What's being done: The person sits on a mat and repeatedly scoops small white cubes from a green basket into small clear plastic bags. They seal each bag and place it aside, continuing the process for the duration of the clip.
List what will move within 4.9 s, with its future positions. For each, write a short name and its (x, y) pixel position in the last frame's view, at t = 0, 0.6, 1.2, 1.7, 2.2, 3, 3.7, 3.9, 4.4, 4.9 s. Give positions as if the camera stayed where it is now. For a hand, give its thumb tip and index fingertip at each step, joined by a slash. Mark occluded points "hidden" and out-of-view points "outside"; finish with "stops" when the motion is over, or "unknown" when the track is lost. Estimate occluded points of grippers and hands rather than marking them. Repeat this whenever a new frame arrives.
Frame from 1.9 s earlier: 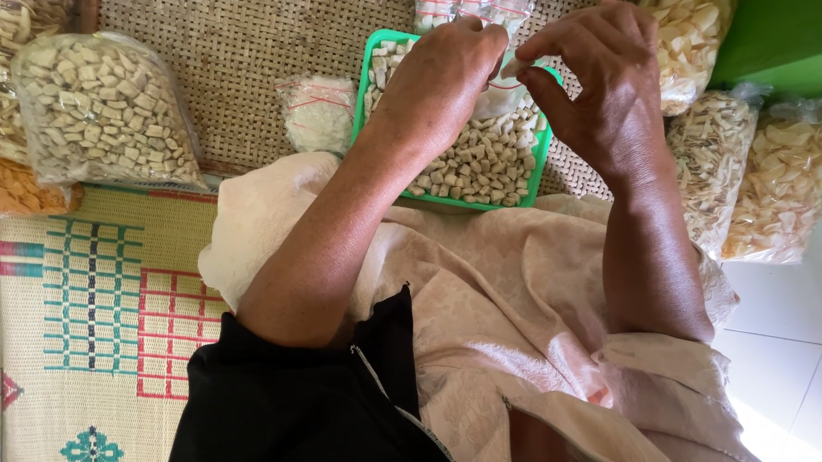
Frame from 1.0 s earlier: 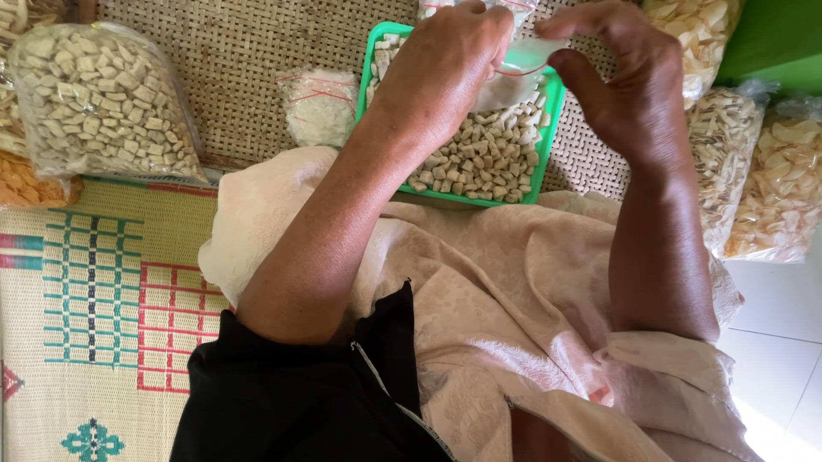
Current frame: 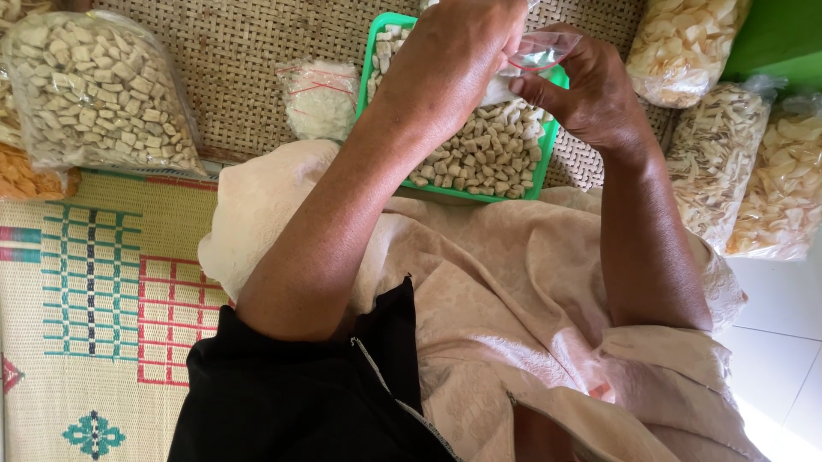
small clear zip bag with red stripe: (527, 64) (528, 61) (514, 45) (493, 41) (502, 60) (504, 80) stops
left hand: (506, 55)/(511, 44) (496, 45)/(512, 36) (445, 41)/(477, 37) (435, 39)/(456, 25) (460, 53)/(467, 46) (463, 62)/(484, 66) (478, 60)/(492, 57) (483, 66)/(487, 57) (474, 63)/(486, 69) (477, 58)/(493, 56)
right hand: (510, 85)/(512, 46) (516, 72)/(519, 43) (531, 26)/(524, 28) (474, 102)/(476, 85) (524, 67)/(521, 52) (517, 53)/(531, 47) (536, 66)/(517, 52) (546, 61)/(526, 59) (511, 72)/(519, 74) (524, 57)/(522, 62)

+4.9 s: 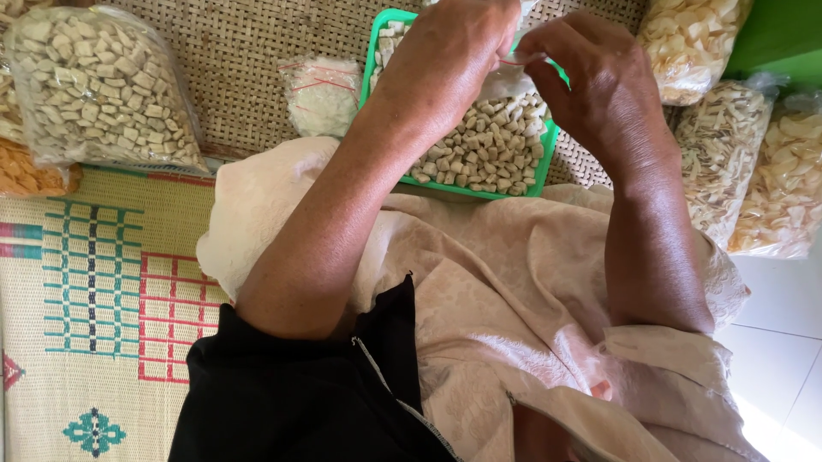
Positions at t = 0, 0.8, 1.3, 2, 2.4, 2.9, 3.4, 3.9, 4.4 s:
small clear zip bag with red stripe: (510, 74) (508, 39) (507, 44) (517, 73) (510, 78) (521, 58) (534, 73) (547, 66) (544, 69)
left hand: (481, 52)/(497, 49) (451, 34)/(473, 33) (449, 39)/(471, 39) (479, 57)/(497, 58) (489, 46)/(503, 41) (486, 52)/(511, 40) (517, 64)/(522, 41) (540, 52)/(531, 54) (544, 49)/(524, 60)
right hand: (528, 50)/(527, 56) (481, 119)/(480, 110) (475, 131)/(484, 122) (546, 40)/(553, 34) (516, 39)/(525, 50) (548, 42)/(538, 37) (537, 62)/(554, 27) (554, 54)/(565, 23) (556, 57)/(565, 48)

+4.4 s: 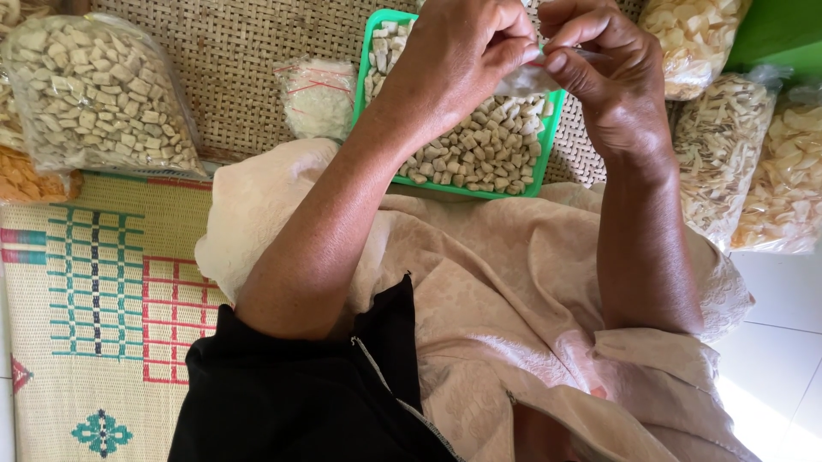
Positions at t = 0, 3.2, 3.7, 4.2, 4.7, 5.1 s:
left hand: (533, 50)/(512, 61) outside (231, 57)/(247, 51) (320, 134)/(311, 110) (324, 134)/(318, 101) (333, 125)/(312, 106)
right hand: (545, 58)/(554, 48) outside (698, 205)/(678, 184) unknown

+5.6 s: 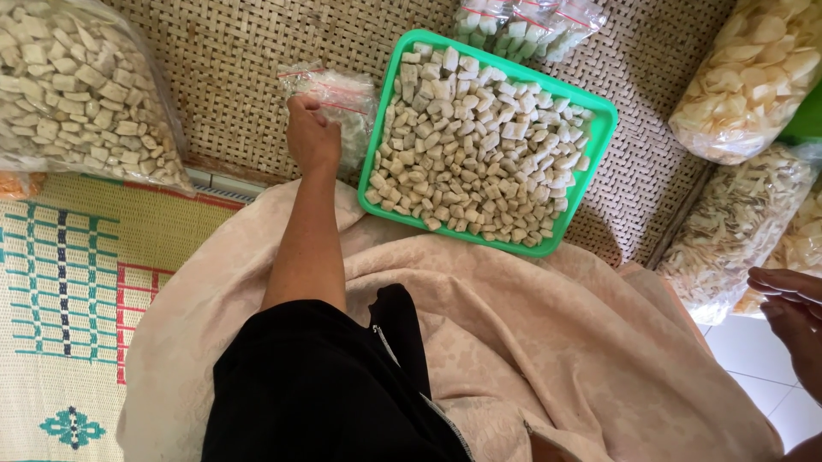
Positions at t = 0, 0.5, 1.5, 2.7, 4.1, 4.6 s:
small clear zip bag with red stripe: (344, 121) (345, 127) (490, 156) (611, 166) (569, 195) (579, 192)
left hand: (335, 126)/(316, 108) (344, 123)/(344, 124) (504, 156)/(487, 148) (588, 186)/(651, 137) (526, 211)/(539, 208) (547, 213)/(550, 225)
right hand: (768, 301)/(758, 272) (765, 297)/(756, 268) (721, 332)/(738, 299) (640, 192)/(635, 181) (572, 239)/(558, 223) (562, 223)/(571, 212)

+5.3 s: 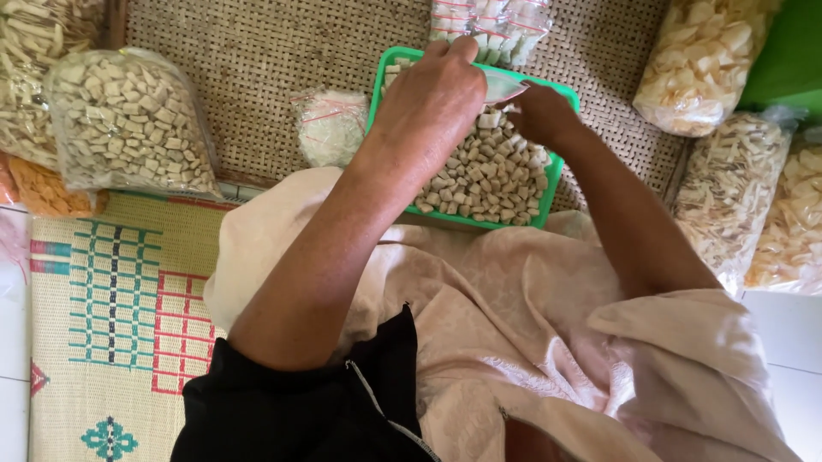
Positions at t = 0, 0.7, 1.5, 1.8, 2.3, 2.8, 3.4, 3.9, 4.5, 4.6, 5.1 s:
small clear zip bag with red stripe: (501, 90) (487, 89) (513, 106) (507, 114) (522, 107) (532, 115) (534, 116) (526, 128) (512, 119) stops
small white cube: hidden hidden (525, 102) (510, 112) hidden hidden (520, 144) (503, 159) (493, 146) stops
left hand: (453, 102)/(454, 105) (449, 108)/(441, 109) (476, 126)/(486, 102) (466, 122)/(489, 100) (482, 107)/(486, 117) (500, 118)/(501, 124) (481, 105)/(496, 105) (490, 117)/(497, 121) (455, 109)/(479, 111) (462, 106)/(481, 107) (463, 106)/(487, 106)
right hand: (509, 118)/(499, 109) (491, 127)/(485, 123) (535, 110)/(548, 93) (516, 111)/(529, 110) (540, 128)/(553, 100) (505, 132)/(498, 118) (537, 131)/(514, 114) (524, 155)/(524, 150) (550, 175)/(550, 150) (546, 183)/(543, 147) (522, 182)/(520, 144)

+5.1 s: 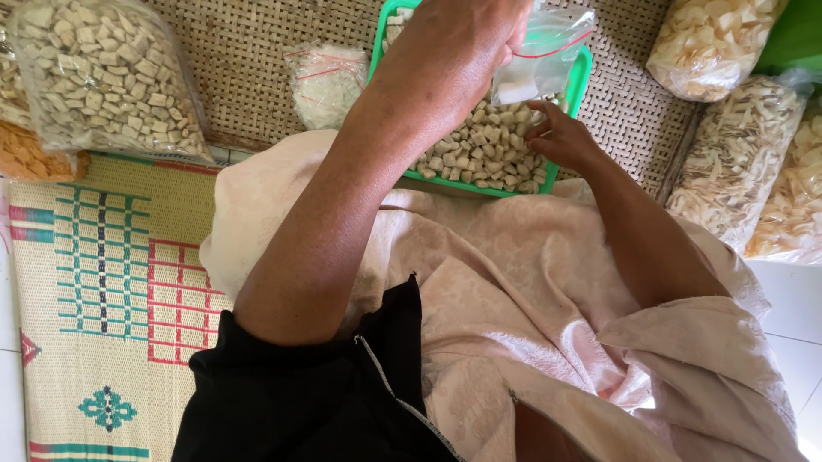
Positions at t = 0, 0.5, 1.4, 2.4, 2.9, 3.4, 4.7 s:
small clear zip bag with red stripe: (541, 58) (543, 59) (535, 67) (522, 95) (530, 99) (558, 72) (572, 78)
small white cube: (518, 91) (520, 92) (512, 99) (497, 119) hidden hidden hidden
left hand: (480, 47)/(508, 44) (480, 52)/(509, 49) (463, 60)/(498, 65) (485, 86)/(513, 61) (481, 84)/(512, 70) (531, 113)/(548, 31) (524, 104)/(549, 61)
right hand: (529, 146)/(528, 105) (541, 121)/(533, 106) (522, 109)/(524, 121) (562, 69)/(547, 52) (537, 109)/(528, 68) (556, 72)/(569, 43) (581, 100)/(591, 73)

